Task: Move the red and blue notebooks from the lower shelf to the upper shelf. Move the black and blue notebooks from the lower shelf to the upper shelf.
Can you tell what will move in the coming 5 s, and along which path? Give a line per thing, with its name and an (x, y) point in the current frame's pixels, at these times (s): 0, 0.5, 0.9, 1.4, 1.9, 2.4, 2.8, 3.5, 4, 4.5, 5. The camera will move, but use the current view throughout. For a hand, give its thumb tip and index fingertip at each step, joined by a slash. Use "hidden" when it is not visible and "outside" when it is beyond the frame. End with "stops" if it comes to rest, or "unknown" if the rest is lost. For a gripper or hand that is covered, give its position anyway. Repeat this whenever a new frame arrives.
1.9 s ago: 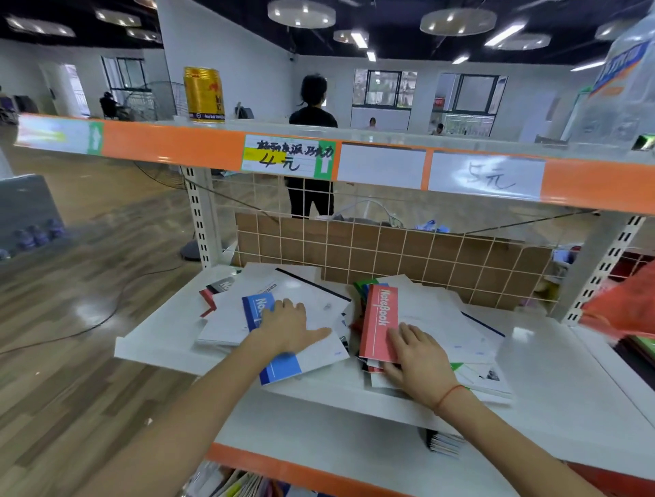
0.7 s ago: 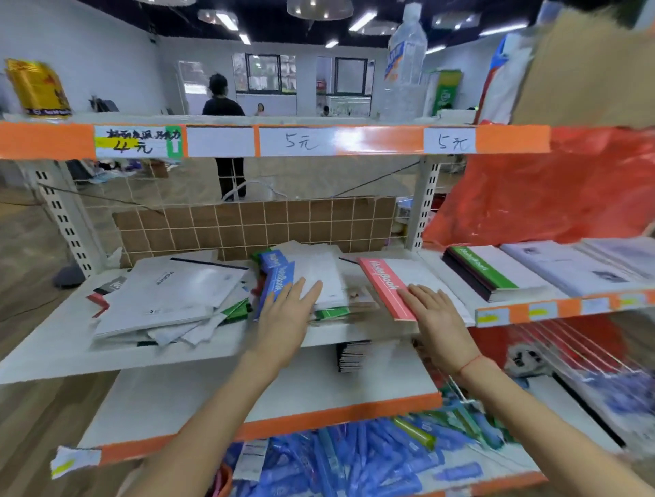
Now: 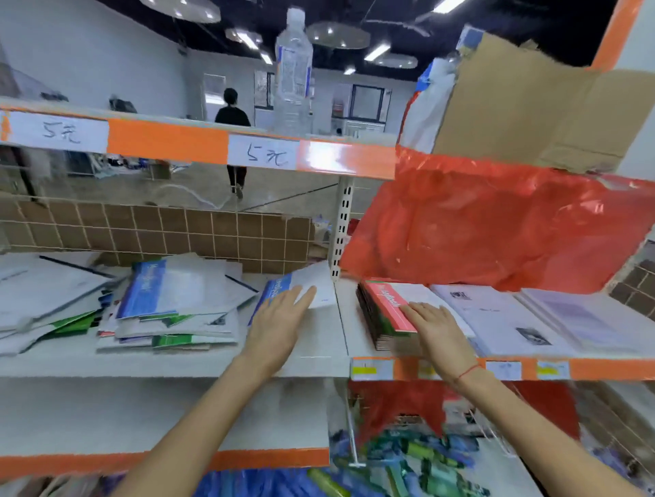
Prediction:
red and white notebook: (411, 306) (405, 308) (407, 307) (402, 307) (409, 320) hidden hidden hidden hidden hidden hidden
blue and white notebook: (297, 290) (307, 285) (312, 278) (315, 276) (365, 283) (388, 312) (388, 311) (387, 301) stops
left hand: (267, 338)/(302, 300) (303, 328)/(324, 289) (310, 317)/(329, 281) (314, 314)/(333, 281) (380, 297)/(398, 273) (411, 338)/(409, 319) (413, 337)/(410, 318) (375, 315)/(367, 292) (163, 358)/(157, 354) outside (43, 316)/(37, 291)
right hand: (433, 352)/(408, 317) (399, 340)/(394, 312) (397, 345)/(393, 311) (393, 341)/(388, 308) (436, 318)/(437, 298) (456, 327)/(455, 307) (456, 330)/(455, 309) (417, 329)/(414, 305) (268, 332)/(260, 305) (146, 372)/(144, 339) (129, 318)/(149, 281)

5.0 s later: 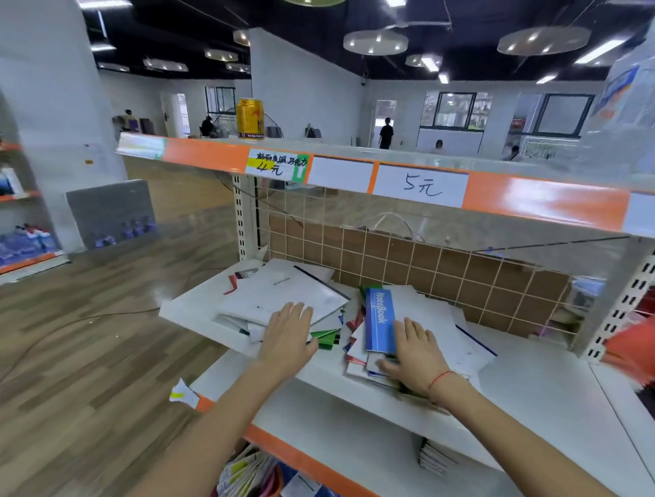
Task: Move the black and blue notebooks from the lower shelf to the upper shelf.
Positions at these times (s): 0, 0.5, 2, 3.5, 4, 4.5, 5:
blue and white notebook: (404, 322) (404, 326) (409, 328) outside outside outside outside
black-gray and white notebook: (305, 294) (310, 293) (262, 295) (486, 329) (546, 353) (553, 355) (574, 360)
left hand: (317, 332)/(312, 307) (320, 308)/(319, 289) (282, 322)/(270, 292) (463, 391)/(504, 352) (559, 440)/(598, 386) (563, 429)/(605, 382) (589, 434)/(646, 393)
right hand: (378, 353)/(393, 317) (384, 366)/(399, 355) (378, 368)/(394, 361) outside outside outside outside

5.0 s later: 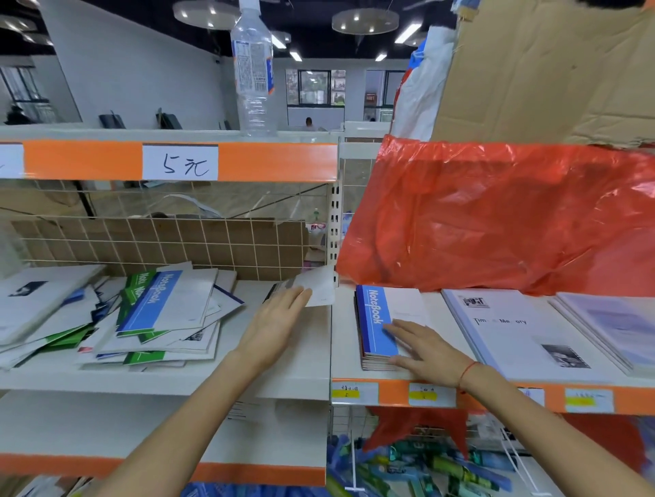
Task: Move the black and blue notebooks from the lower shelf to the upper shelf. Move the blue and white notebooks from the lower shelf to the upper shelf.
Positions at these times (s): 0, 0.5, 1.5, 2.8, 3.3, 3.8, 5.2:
blue and white notebook: (396, 320) (420, 347) hidden hidden hidden hidden hidden
black-gray and white notebook: (306, 288) (376, 311) (385, 320) (390, 302) stops
left hand: (267, 341)/(301, 297) (378, 337)/(401, 321) (419, 357)/(415, 334) outside outside (2, 357)/outside outside
right hand: (390, 355)/(385, 321) (467, 332)/(458, 310) (477, 341)/(457, 315) (170, 377)/(160, 351) (134, 338)/(152, 300) (130, 332)/(154, 292) (128, 330)/(159, 320)

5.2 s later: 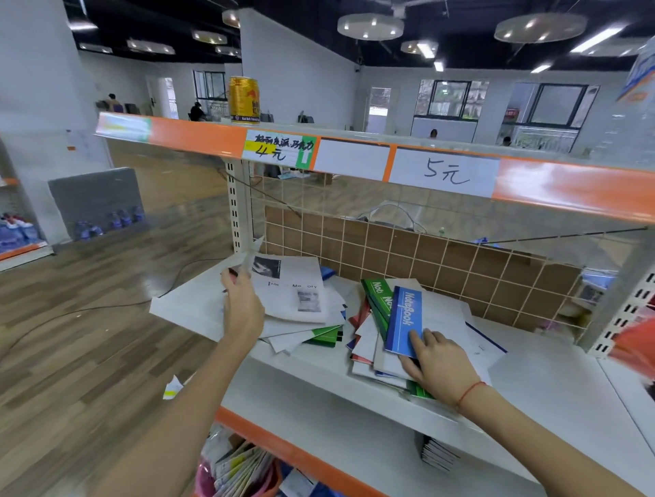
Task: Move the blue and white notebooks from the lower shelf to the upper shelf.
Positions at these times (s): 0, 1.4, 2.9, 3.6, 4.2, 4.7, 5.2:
blue and white notebook: (426, 325) (432, 343) outside outside outside outside outside
white Time Memory notebook: (281, 288) (279, 309) (468, 332) (549, 367) (581, 371) outside outside
left hand: (246, 291)/(242, 274) (247, 405)/(274, 352) (509, 395)/(544, 370) outside outside outside outside
right hand: (402, 352)/(419, 346) (441, 418)/(426, 364) outside outside outside outside outside

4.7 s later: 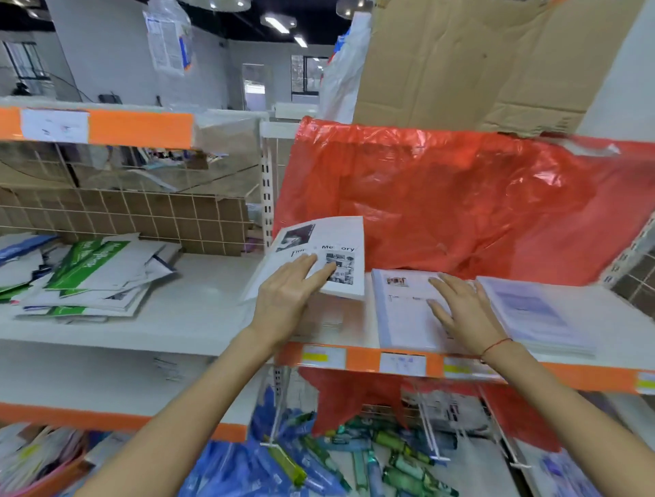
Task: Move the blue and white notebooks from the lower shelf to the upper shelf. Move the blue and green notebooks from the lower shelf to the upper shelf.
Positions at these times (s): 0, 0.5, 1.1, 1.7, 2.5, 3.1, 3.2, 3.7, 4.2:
white Time Memory notebook: (312, 259) (427, 296) (415, 310) (419, 310) (411, 305) stops
left hand: (299, 282)/(330, 262) (432, 315)/(457, 299) (415, 351)/(393, 303) (413, 351)/(398, 310) (375, 315)/(366, 291) (79, 362)/(65, 335) (16, 379)/(7, 351) outside outside
right hand: (429, 302)/(432, 292) (520, 327)/(515, 316) (481, 334)/(468, 312) (483, 339)/(463, 318) (446, 308)/(427, 289) (213, 328)/(206, 306) (165, 339)/(159, 318) (71, 316)/(82, 280) (41, 287)/(74, 247)

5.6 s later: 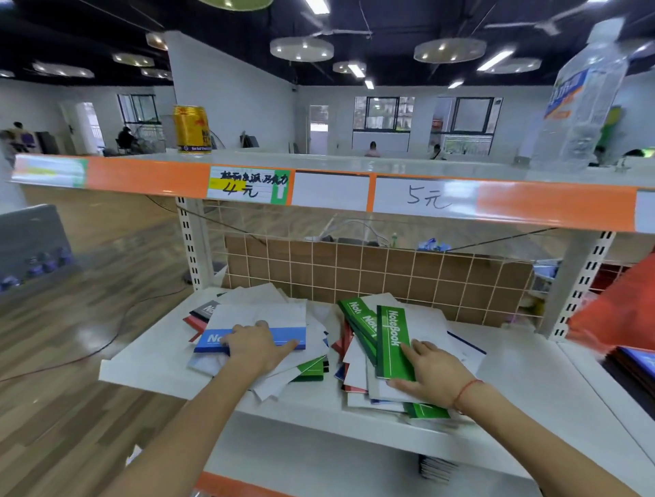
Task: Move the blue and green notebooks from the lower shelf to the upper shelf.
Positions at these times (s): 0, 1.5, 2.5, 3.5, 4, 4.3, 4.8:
blue and white notebook: (254, 327) (260, 342) outside outside outside outside outside
green and white notebook: (413, 342) (416, 360) outside outside outside outside outside
left hand: (293, 340)/(258, 334) (262, 384)/(276, 339) outside outside outside outside outside
right hand: (390, 381)/(399, 338) (430, 438)/(411, 380) outside outside outside outside outside

